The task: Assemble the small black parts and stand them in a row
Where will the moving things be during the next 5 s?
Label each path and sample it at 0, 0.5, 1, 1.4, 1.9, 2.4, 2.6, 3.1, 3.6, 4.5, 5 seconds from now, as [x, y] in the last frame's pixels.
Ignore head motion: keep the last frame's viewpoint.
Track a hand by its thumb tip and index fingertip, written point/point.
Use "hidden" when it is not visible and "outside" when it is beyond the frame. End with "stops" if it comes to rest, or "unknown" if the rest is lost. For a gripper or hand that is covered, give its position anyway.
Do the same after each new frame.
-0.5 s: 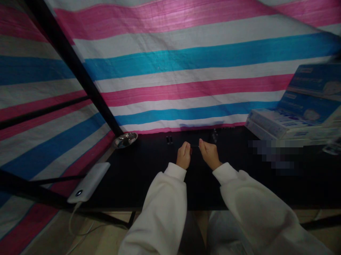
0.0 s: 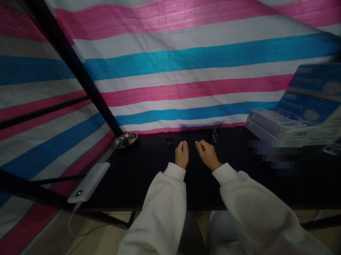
small dark metal-tipped insert: [194, 145] [190, 147] [194, 148] [211, 142] [211, 143] [215, 142] stops
small black tube: [171, 139] [171, 139] [171, 139] [171, 139] [171, 139] [171, 139] [171, 139] [170, 138] [169, 137] [172, 102] [192, 120]
small dark metal-tipped insert: [171, 142] [171, 142] [171, 142] [171, 142] [171, 142] [171, 142] [171, 142] [171, 140] [171, 138] [182, 102] [198, 121]
left hand: [186, 142]/[187, 149] [182, 140]/[182, 149] [192, 144]/[192, 152] [192, 146]/[193, 154] [193, 147]/[193, 155] [189, 144]/[190, 152] [187, 143]/[189, 151] [171, 136]/[169, 130] [172, 138]/[171, 137] [169, 109]/[164, 99] [190, 123]/[186, 117]
right hand: [197, 144]/[199, 150] [193, 151]/[190, 148] [193, 153]/[193, 152] [210, 143]/[211, 144] [210, 144]/[211, 144] [215, 143]/[217, 144] [214, 144]/[216, 145] [220, 143]/[223, 140] [224, 138]/[226, 134] [219, 101]/[209, 107] [203, 114]/[198, 120]

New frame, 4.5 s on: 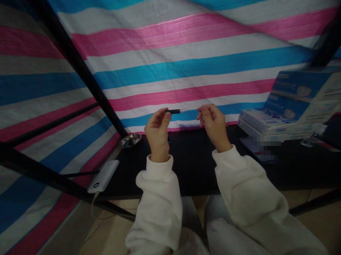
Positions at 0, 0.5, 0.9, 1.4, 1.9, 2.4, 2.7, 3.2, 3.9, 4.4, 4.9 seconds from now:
small black tube: [172, 111] [186, 123] [185, 125] [181, 128] [169, 132] [194, 138] [202, 140] [204, 141] hidden hidden hidden
small dark metal-tipped insert: [178, 111] [191, 124] [189, 126] [186, 128] [181, 138] [219, 137] [214, 140] [212, 140] [213, 140] hidden hidden
left hand: [169, 115]/[166, 108] [186, 125]/[183, 120] [182, 127]/[180, 124] [185, 131]/[183, 128] [173, 134]/[171, 133] [199, 140]/[196, 137] [204, 142]/[202, 140] [207, 144]/[204, 143] [186, 148]/[183, 149] unknown
right hand: [205, 109]/[199, 112] [195, 118]/[192, 122] [192, 121]/[191, 125] [189, 130]/[187, 130] [186, 141]/[184, 140] [218, 140]/[218, 140] [215, 143]/[215, 142] [212, 143]/[213, 143] [213, 141]/[216, 142] [205, 140]/[205, 140] [203, 140]/[203, 142]

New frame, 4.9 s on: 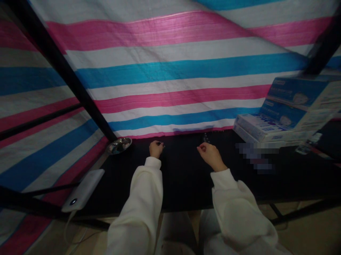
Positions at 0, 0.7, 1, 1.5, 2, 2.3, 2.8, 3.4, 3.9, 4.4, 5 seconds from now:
small black tube: [161, 144] [175, 150] [176, 151] [176, 151] [175, 151] [174, 151] [174, 152] [178, 153] [199, 152] [201, 152] hidden
small dark metal-tipped insert: [163, 146] [181, 149] [182, 151] [181, 151] [181, 151] [182, 150] [182, 153] [209, 147] [211, 151] [210, 152] [210, 154]
left hand: [164, 143]/[163, 143] [177, 152]/[176, 149] [181, 154]/[180, 150] [180, 153]/[178, 149] [178, 152]/[176, 149] [177, 151]/[175, 149] [178, 152]/[176, 150] [183, 154]/[179, 152] [203, 155]/[200, 152] [204, 155]/[200, 153] [193, 157]/[188, 156]
right hand: [199, 148]/[199, 149] [187, 149]/[184, 146] [185, 152]/[183, 150] [185, 153]/[182, 151] [187, 152]/[184, 150] [189, 151]/[186, 149] [186, 155]/[184, 152] [209, 147]/[209, 147] [211, 152]/[212, 152] [209, 155]/[210, 155] [227, 148]/[228, 149]

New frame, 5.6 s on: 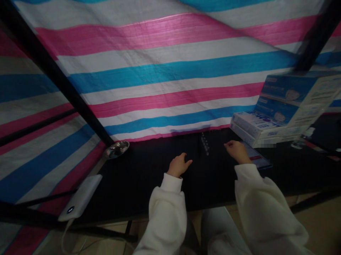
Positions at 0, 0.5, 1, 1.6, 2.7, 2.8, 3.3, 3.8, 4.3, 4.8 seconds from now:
small black tube: hidden [200, 152] [199, 151] [181, 149] [177, 152] [177, 152] [181, 152] [182, 154] [180, 155] [169, 152]
small dark metal-tipped insert: [208, 154] [208, 152] [208, 151] [191, 149] [183, 151] [183, 150] [186, 150] [187, 153] [184, 156] [172, 153]
left hand: [192, 161]/[188, 156] [204, 161]/[200, 147] [200, 155]/[199, 152] [182, 150]/[181, 148] [178, 154]/[176, 151] [178, 153]/[176, 151] [181, 154]/[178, 152] [181, 156]/[178, 154] [181, 156]/[178, 153] [175, 152]/[173, 150]
right hand: [226, 145]/[227, 146] [208, 151]/[211, 149] [208, 150]/[209, 150] [195, 151]/[192, 149] [188, 155]/[184, 150] [189, 154]/[184, 149] [191, 152]/[186, 142] [188, 156]/[186, 144] [186, 159]/[182, 147] [188, 156]/[182, 146]

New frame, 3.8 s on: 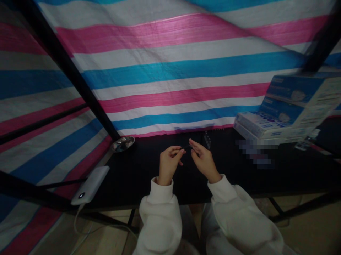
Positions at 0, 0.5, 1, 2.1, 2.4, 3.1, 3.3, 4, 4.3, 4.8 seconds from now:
small black tube: hidden hidden hidden hidden hidden [200, 142] [196, 147] [178, 147] [179, 147] [182, 148]
small dark metal-tipped insert: [209, 145] [209, 145] [209, 145] [209, 145] [209, 145] [209, 143] [209, 143] [186, 145] stops
small black tube: [186, 148] [184, 149] [173, 147] [163, 144] stops
small dark metal-tipped insert: [190, 147] [187, 150] [176, 148] [163, 147] stops
left hand: [185, 150]/[182, 148] [185, 150]/[182, 148] [179, 147]/[177, 145] [166, 152]/[163, 150] [191, 150]/[191, 142] [200, 149]/[199, 147] [197, 149]/[196, 148] [178, 149]/[176, 148] [179, 151]/[176, 149] [181, 152]/[179, 150]
right hand: [192, 151]/[190, 139] [189, 154]/[186, 142] [191, 151]/[186, 141] [216, 142]/[215, 135] [210, 146]/[213, 139] [208, 146]/[211, 146] [208, 146]/[210, 147] [191, 149]/[187, 147] [191, 149]/[186, 147] [188, 151]/[182, 145]

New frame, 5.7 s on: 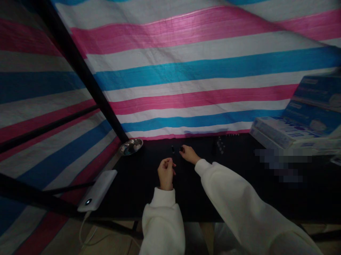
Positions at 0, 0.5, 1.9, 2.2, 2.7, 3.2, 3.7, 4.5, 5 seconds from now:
small black tube: hidden hidden [208, 147] [193, 145] [188, 149] [189, 151] [194, 152] [193, 145] [181, 148]
small dark metal-tipped insert: [221, 147] [221, 147] [223, 147] [222, 146] [199, 146] [197, 150] [197, 152] [195, 146] [182, 151]
left hand: [173, 159]/[172, 160] [173, 159]/[173, 160] [209, 148]/[209, 146] [194, 144]/[192, 142] [188, 150]/[185, 146] [189, 153]/[187, 149] [193, 156]/[191, 152] [176, 153]/[175, 152] [165, 158]/[167, 158]
right hand: [180, 152]/[180, 151] [177, 153]/[177, 151] [222, 151]/[225, 148] [222, 149]/[224, 149] [204, 151]/[200, 148] [203, 153]/[198, 149] [201, 156]/[194, 149] [195, 149]/[195, 146] [182, 151]/[182, 149]

